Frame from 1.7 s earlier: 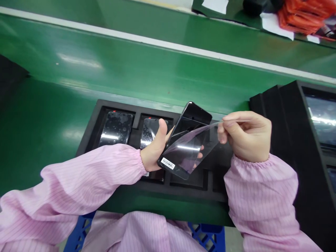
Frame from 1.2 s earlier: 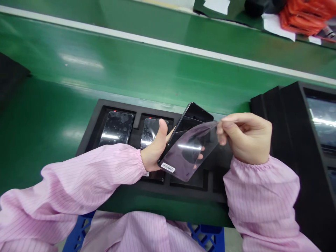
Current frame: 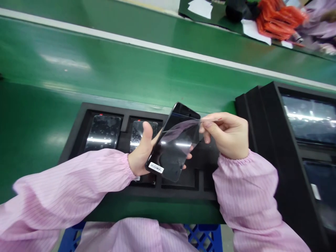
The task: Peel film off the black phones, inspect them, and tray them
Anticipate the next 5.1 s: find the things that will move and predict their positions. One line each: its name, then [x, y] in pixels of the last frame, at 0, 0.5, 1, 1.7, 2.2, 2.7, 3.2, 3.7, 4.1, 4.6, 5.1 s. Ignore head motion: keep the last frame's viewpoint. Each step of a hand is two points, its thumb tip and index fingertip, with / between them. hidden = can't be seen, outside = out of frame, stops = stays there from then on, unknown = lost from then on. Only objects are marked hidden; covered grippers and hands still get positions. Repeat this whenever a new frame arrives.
black phone: [173, 141] [175, 143] [183, 141] [184, 154] [197, 157] [174, 137] [174, 158] [149, 148] [151, 146] [158, 152] [160, 156]
black phone: [141, 143] [141, 143] [141, 143] [141, 143] [141, 143] [141, 143] [141, 143] [138, 153] [144, 148] [142, 158] [148, 158]
black phone: [102, 138] [102, 138] [102, 138] [102, 138] [102, 138] [102, 138] [102, 138] [95, 139] [81, 142] [135, 145] [141, 150]
clear protective film: [176, 146] [174, 150] [180, 152] [181, 157] [184, 157] [174, 137] hidden hidden hidden hidden hidden
left hand: [147, 117]/[188, 130] [174, 155]/[185, 132] [178, 168]/[180, 147] [177, 141]/[182, 149] unknown
right hand: [201, 121]/[201, 122] [197, 128]/[196, 125] [210, 131]/[208, 133] [210, 130]/[213, 113] [205, 136]/[195, 122] [196, 116]/[210, 99] [158, 146]/[187, 116] [128, 144]/[153, 117] [138, 131]/[164, 106] [134, 147]/[181, 97] [137, 153]/[177, 102]

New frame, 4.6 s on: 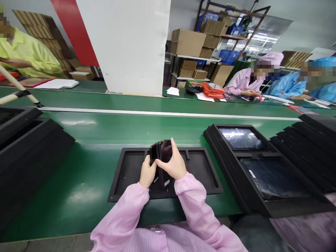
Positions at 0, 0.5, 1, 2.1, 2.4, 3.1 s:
black phone: [166, 162] [167, 165] [172, 147] [163, 158] [165, 162] [164, 166]
black phone: [161, 165] [163, 166] [166, 147] [160, 158] [163, 162] [162, 166]
black phone: [155, 162] [158, 165] [158, 148] [157, 158] [160, 163] [159, 166]
left hand: [158, 159]/[157, 157] [157, 162]/[158, 154] [154, 132]/[163, 134] [165, 142]/[165, 142] [167, 145]/[166, 146] [157, 143]/[165, 150]
right hand: [157, 160]/[171, 139] [158, 164]/[170, 141] [168, 143]/[166, 125] [157, 153]/[160, 140] [159, 154]/[157, 140] [168, 139]/[155, 146]

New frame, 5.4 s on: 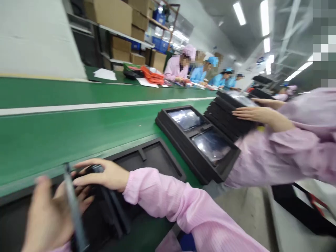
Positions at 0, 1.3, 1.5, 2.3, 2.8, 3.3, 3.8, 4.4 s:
black phone: [116, 201] [109, 190] [111, 187] [106, 198] [108, 198] [111, 195] [107, 197] [99, 200]
black phone: [108, 203] [98, 196] [99, 193] [93, 203] [95, 203] [97, 200] [99, 201] [93, 202]
black phone: hidden [78, 211] [70, 209] [67, 221] [86, 208] [44, 230] [82, 208] [86, 206]
right hand: [64, 193]/[71, 169] [73, 166]/[75, 161] [78, 162]/[77, 159] [63, 175]/[64, 173] [65, 174]/[66, 172] [70, 171]/[66, 173] [67, 172]/[69, 159] [85, 155]/[71, 169]

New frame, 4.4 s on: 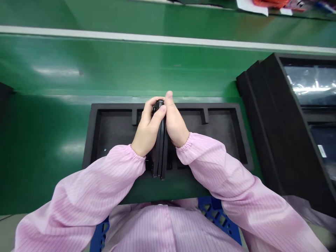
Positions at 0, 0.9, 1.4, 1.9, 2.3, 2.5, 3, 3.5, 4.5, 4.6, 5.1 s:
left hand: [164, 106]/[164, 99] [165, 110]/[162, 106] [167, 113]/[164, 107] [166, 110]/[164, 105] [169, 118]/[165, 104] [169, 119]/[166, 104] [170, 118]/[168, 104] [165, 104]/[172, 100] [156, 103]/[162, 116] [157, 102]/[162, 116] [159, 99]/[162, 116]
right hand: [166, 91]/[150, 102] [163, 95]/[152, 100] [167, 93]/[149, 104] [167, 93]/[151, 102] [164, 91]/[152, 107] [162, 92]/[153, 109] [164, 96]/[154, 110] [166, 95]/[155, 110] [164, 94]/[155, 107] stops

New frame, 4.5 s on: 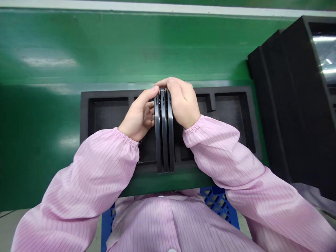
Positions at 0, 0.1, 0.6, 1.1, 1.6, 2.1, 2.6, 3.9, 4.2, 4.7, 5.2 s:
black phone: [171, 131] [171, 131] [171, 132] [171, 132] [171, 131] [171, 131] [173, 132] [171, 132] [171, 129] [178, 132] [177, 134]
black phone: [164, 131] [164, 131] [164, 132] [164, 132] [165, 131] [166, 131] [167, 132] [166, 132] [164, 129] [170, 133] [170, 135]
left hand: [156, 86]/[163, 103] [156, 85]/[163, 102] [159, 81]/[163, 102] [159, 82]/[163, 102] [162, 81]/[166, 100] [162, 83]/[166, 99] [162, 83]/[166, 97] [158, 83]/[170, 87] [159, 75]/[174, 81] [166, 74]/[172, 91] [172, 79]/[176, 91]
right hand: [166, 74]/[155, 91] [166, 74]/[155, 91] [167, 74]/[155, 91] [167, 74]/[155, 91] [167, 74]/[155, 91] [167, 76]/[155, 91] [172, 69]/[157, 89] [168, 66]/[152, 93] [169, 62]/[151, 85] [192, 57]/[164, 78] [201, 65]/[173, 80]

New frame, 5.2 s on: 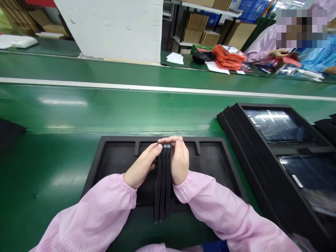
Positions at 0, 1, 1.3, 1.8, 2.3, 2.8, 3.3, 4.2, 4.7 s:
black phone: [168, 181] [165, 159] [163, 170] [165, 166] [166, 172] [164, 171] [164, 178] [164, 178] [163, 163]
black phone: [163, 182] [157, 162] [154, 170] [157, 167] [158, 172] [156, 172] [155, 179] [155, 179] [155, 164]
black phone: [157, 183] [148, 165] [146, 171] [149, 168] [149, 173] [148, 173] [147, 181] [148, 180] [147, 165]
left hand: [163, 143]/[167, 144] [166, 185]/[149, 140] [168, 197]/[151, 139] [168, 194]/[156, 141] [167, 198]/[157, 147] [166, 197]/[157, 145] [165, 202]/[157, 154] [165, 201]/[157, 153] [165, 190]/[156, 137]
right hand: [180, 135]/[164, 141] [143, 177]/[142, 147] [143, 185]/[141, 147] [144, 179]/[145, 146] [143, 183]/[144, 147] [145, 180]/[146, 150] [144, 182]/[143, 155] [144, 180]/[145, 157] [144, 179]/[147, 146]

